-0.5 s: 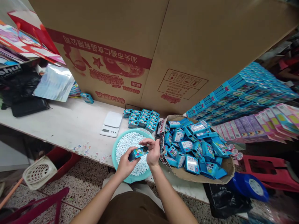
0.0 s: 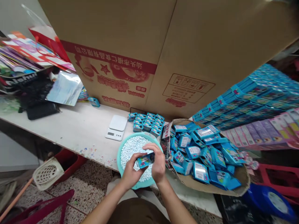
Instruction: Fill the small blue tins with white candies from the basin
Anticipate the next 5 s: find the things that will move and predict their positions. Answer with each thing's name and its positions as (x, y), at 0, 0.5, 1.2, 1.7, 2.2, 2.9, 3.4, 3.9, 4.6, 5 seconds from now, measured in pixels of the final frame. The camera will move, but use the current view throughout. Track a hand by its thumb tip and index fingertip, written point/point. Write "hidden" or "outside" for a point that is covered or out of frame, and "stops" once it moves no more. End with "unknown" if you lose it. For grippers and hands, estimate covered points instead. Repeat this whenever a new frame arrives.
small blue tin: (145, 161) (132, 160) (124, 159) (125, 154) (132, 155) (138, 155) (140, 154) (142, 154) (145, 157) (144, 156)
handful of white candies: hidden hidden hidden hidden (148, 149) (151, 149) (154, 147) (161, 148) (160, 151) (158, 150)
left hand: (144, 163)/(144, 154) (134, 163)/(129, 156) (127, 160)/(123, 155) (125, 155)/(125, 148) (127, 154)/(133, 148) (133, 155)/(139, 149) (139, 156)/(143, 148) (144, 157)/(145, 150) (144, 159)/(149, 151) (145, 159)/(147, 151)
right hand: (156, 146)/(145, 146) (147, 145)/(145, 147) (134, 151)/(135, 151) unknown

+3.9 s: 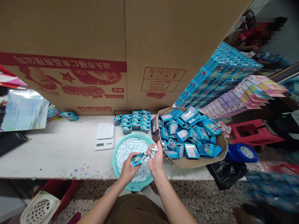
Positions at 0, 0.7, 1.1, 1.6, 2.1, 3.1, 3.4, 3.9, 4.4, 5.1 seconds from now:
small blue tin: (138, 160) (142, 161) (140, 161) (140, 163) (138, 163) (115, 129) (115, 124) (115, 123) (118, 125) (118, 125)
small blue tin: hidden hidden hidden hidden hidden hidden hidden hidden (177, 149) (158, 144)
handful of white candies: (153, 151) (153, 155) (151, 154) (156, 154) (153, 162) hidden hidden hidden hidden hidden
left hand: (140, 164)/(140, 156) (141, 166)/(144, 157) (142, 166)/(142, 157) (139, 167)/(139, 159) (137, 167)/(137, 159) (115, 129)/(113, 125) (116, 125)/(114, 120) (122, 124)/(117, 120) (177, 154)/(178, 147) (157, 148)/(155, 140)
right hand: (158, 141)/(155, 149) (160, 144)/(154, 153) (156, 144)/(151, 153) (160, 145)/(158, 152) (153, 154)/(153, 156) (144, 162)/(144, 162) (144, 160)/(144, 160) (146, 156)/(144, 156) (148, 157)/(148, 152) (146, 160)/(146, 157)

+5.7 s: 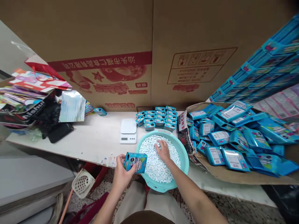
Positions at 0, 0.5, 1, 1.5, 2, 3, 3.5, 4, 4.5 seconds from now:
small blue tin: (136, 162) (137, 161) (146, 163) (158, 169) (161, 168) (161, 167) (161, 167) (162, 165) (163, 167)
left hand: (135, 163)/(127, 156) (139, 164)/(132, 155) (148, 167)/(145, 158) (159, 174)/(160, 164) (159, 173)/(164, 164) (162, 171)/(161, 161) (161, 170)/(163, 160) (163, 169)/(163, 159) (165, 171)/(165, 161)
right hand: (157, 145)/(158, 142) (153, 151)/(153, 151) unknown

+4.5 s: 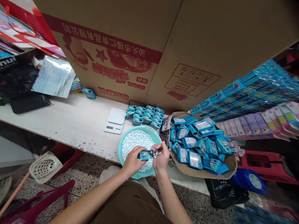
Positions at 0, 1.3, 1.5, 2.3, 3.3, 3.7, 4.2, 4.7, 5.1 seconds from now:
small blue tin: (145, 155) (144, 154) (136, 153) (128, 156) (143, 157) (144, 156) (143, 155) (143, 153) (141, 151)
left hand: (146, 158)/(148, 150) (145, 158)/(144, 152) (137, 157)/(135, 151) (129, 159)/(127, 153) (142, 161)/(145, 153) (144, 161)/(146, 152) (144, 159)/(145, 151) (143, 159)/(143, 150) (142, 154)/(141, 147)
right hand: (162, 141)/(156, 149) (161, 138)/(153, 140) (150, 136)/(146, 139) (137, 149)/(139, 148) (166, 143)/(161, 149) (163, 141)/(159, 147) (161, 141)/(156, 147) (163, 139)/(160, 147) (161, 144)/(160, 150)

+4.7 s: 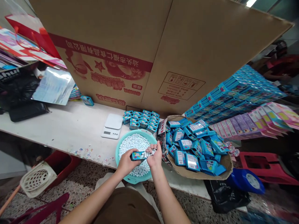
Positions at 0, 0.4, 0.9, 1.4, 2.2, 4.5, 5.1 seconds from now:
small blue tin: (139, 156) (138, 154) (139, 152) (127, 143) (126, 118) (126, 121) (126, 121)
small blue tin: hidden hidden hidden hidden hidden (135, 142) (117, 148)
handful of white candies: (151, 152) (153, 156) (155, 158) hidden hidden hidden hidden
left hand: (139, 161)/(139, 152) (138, 156)/(137, 150) (141, 154)/(140, 147) (128, 144)/(125, 139) (127, 119)/(125, 116) (138, 138)/(135, 136) (122, 144)/(116, 144)
right hand: (158, 141)/(155, 149) (157, 147)/(156, 152) (159, 149)/(158, 153) (145, 152)/(143, 154) (143, 156)/(142, 155) (135, 151)/(135, 146) (129, 162)/(127, 151)

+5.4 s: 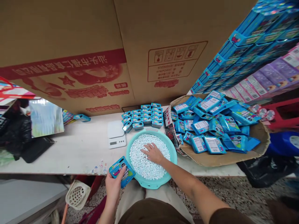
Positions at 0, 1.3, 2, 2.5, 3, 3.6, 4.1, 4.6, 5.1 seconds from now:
small blue tin: (122, 171) (134, 163) (149, 165) (152, 165) (152, 163) stops
handful of white candies: hidden (151, 154) (160, 159) stops
left hand: (125, 166)/(120, 165) (137, 166)/(133, 159) (150, 171)/(148, 162) (155, 170)/(152, 160) (156, 170)/(151, 159) (155, 168)/(150, 157) stops
right hand: (147, 158)/(140, 150) (151, 145)/(150, 149) (163, 148)/(160, 152) (164, 149)/(162, 155) unknown

